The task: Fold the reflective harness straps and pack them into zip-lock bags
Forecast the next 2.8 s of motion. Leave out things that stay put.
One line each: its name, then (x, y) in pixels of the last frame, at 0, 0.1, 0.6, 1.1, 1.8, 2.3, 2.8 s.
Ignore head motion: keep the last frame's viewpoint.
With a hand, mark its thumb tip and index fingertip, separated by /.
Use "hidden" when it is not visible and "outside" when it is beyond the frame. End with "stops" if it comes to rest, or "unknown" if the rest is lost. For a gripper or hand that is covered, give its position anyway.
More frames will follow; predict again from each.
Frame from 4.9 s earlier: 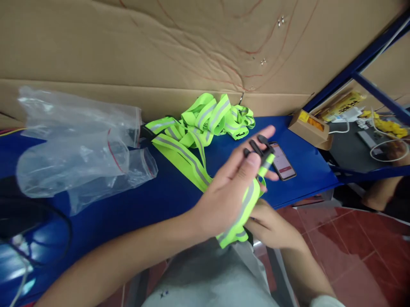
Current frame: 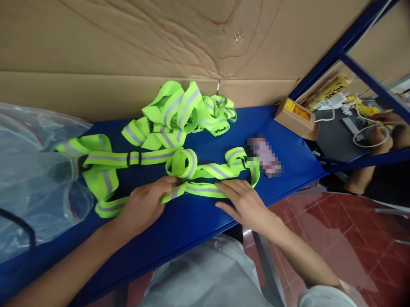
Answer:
neon green reflective harness with black buckles: (183, 173) (183, 173) (183, 175) (180, 168) (164, 163) stops
left hand: (159, 196)/(172, 195) (163, 195)/(171, 197) (158, 194)/(177, 186) (175, 189)/(179, 174) (164, 179)/(152, 175) (159, 174)/(144, 171) (160, 172)/(140, 177)
right hand: (217, 206)/(215, 186) (215, 203)/(214, 182) (239, 193)/(233, 193) (250, 209)/(238, 203) (262, 198)/(261, 188) (263, 191)/(266, 190) (269, 189)/(257, 177)

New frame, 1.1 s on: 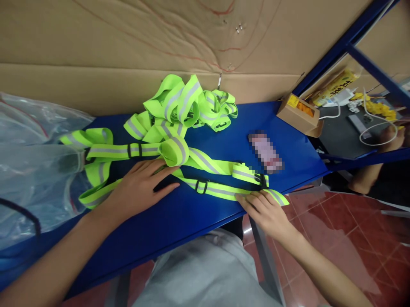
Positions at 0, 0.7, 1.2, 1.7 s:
neon green reflective harness with black buckles: (179, 162) (164, 157) (160, 155) (163, 157)
left hand: (175, 183)/(178, 169) (164, 173)/(152, 170) (159, 168)/(145, 166) (160, 167)/(141, 171)
right hand: (250, 204)/(237, 198) (262, 194)/(261, 183) (262, 186)/(266, 185) (269, 185)/(257, 172)

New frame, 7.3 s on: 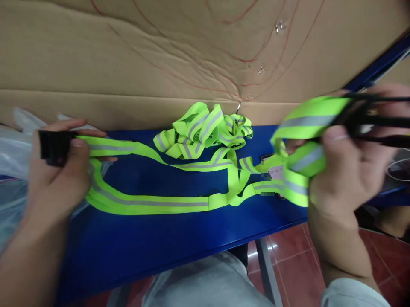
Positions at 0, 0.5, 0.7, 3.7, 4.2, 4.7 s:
neon green reflective harness with black buckles: (211, 192) (201, 184) (195, 181) (116, 209) (165, 209) (180, 200)
left hand: (105, 143)/(84, 118) (154, 144)/(159, 115) (170, 136)/(168, 105) (33, 172)/(57, 154) (113, 194)/(102, 180) (120, 222)/(111, 198)

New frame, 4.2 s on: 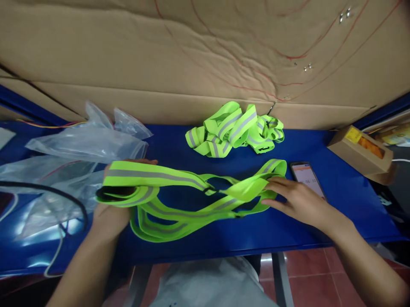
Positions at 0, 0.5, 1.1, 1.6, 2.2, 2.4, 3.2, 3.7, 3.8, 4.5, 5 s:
neon green reflective harness with black buckles: (192, 203) (205, 196) (213, 187) (217, 188) (207, 192) (215, 199) (214, 191) (216, 184) (216, 183) (213, 192) (222, 198)
left hand: (151, 182)/(143, 167) (153, 206)/(148, 184) (156, 214)/(154, 191) (159, 204)/(154, 185) (159, 196)/(154, 169) (163, 196)/(163, 176) (165, 192)/(164, 177) (174, 222)/(183, 201) (175, 228)/(183, 201) (166, 241)/(177, 221) (174, 248)/(182, 229)
right hand: (264, 198)/(261, 188) (272, 177)/(263, 165) (281, 157)/(276, 151) (260, 196)/(257, 160) (222, 194)/(218, 170) (232, 182)/(229, 172) (232, 186)/(230, 183) (235, 180)/(218, 167) (237, 181)/(216, 174) (217, 179)/(213, 165) (234, 176)/(226, 175)

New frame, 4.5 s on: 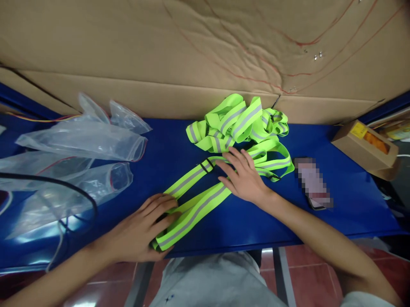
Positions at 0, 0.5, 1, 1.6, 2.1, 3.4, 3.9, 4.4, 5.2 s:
neon green reflective harness with black buckles: (215, 188) (224, 194) (228, 197) (227, 200) (230, 201) (231, 198) (233, 200) (235, 197) (227, 209)
left hand: (168, 237)/(179, 217) (177, 244)/(184, 225) (184, 262)/(195, 233) (173, 251)/(195, 241) (192, 273)/(193, 259) (208, 273)/(213, 224) (201, 260)/(213, 236) (198, 246)/(208, 255) (213, 263)/(206, 232)
right hand: (219, 175)/(215, 161) (236, 172)/(228, 171) (238, 175)/(229, 177) (237, 177)/(228, 177) (236, 178)/(227, 177) (236, 177)/(228, 176) (238, 181)/(227, 180) (181, 215)/(173, 214) (224, 199)/(212, 197)

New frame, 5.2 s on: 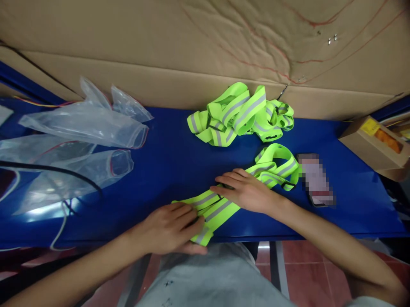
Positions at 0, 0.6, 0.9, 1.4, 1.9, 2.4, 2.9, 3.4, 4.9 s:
neon green reflective harness with black buckles: (225, 200) (233, 196) (232, 193) (243, 186) (238, 189) (243, 186) (253, 184) (242, 184) (246, 177)
left hand: (208, 252)/(203, 222) (224, 228)/(227, 207) (219, 229)/(225, 213) (248, 226)/(231, 208) (232, 224)/(243, 198) unknown
right hand: (223, 191)/(211, 188) (225, 189)/(215, 183) (236, 178)/(231, 172) (235, 174)/(240, 174) (235, 171)/(239, 170) (246, 158)/(247, 160) (244, 157)/(245, 158) (234, 168)/(236, 170) (258, 164)/(240, 156)

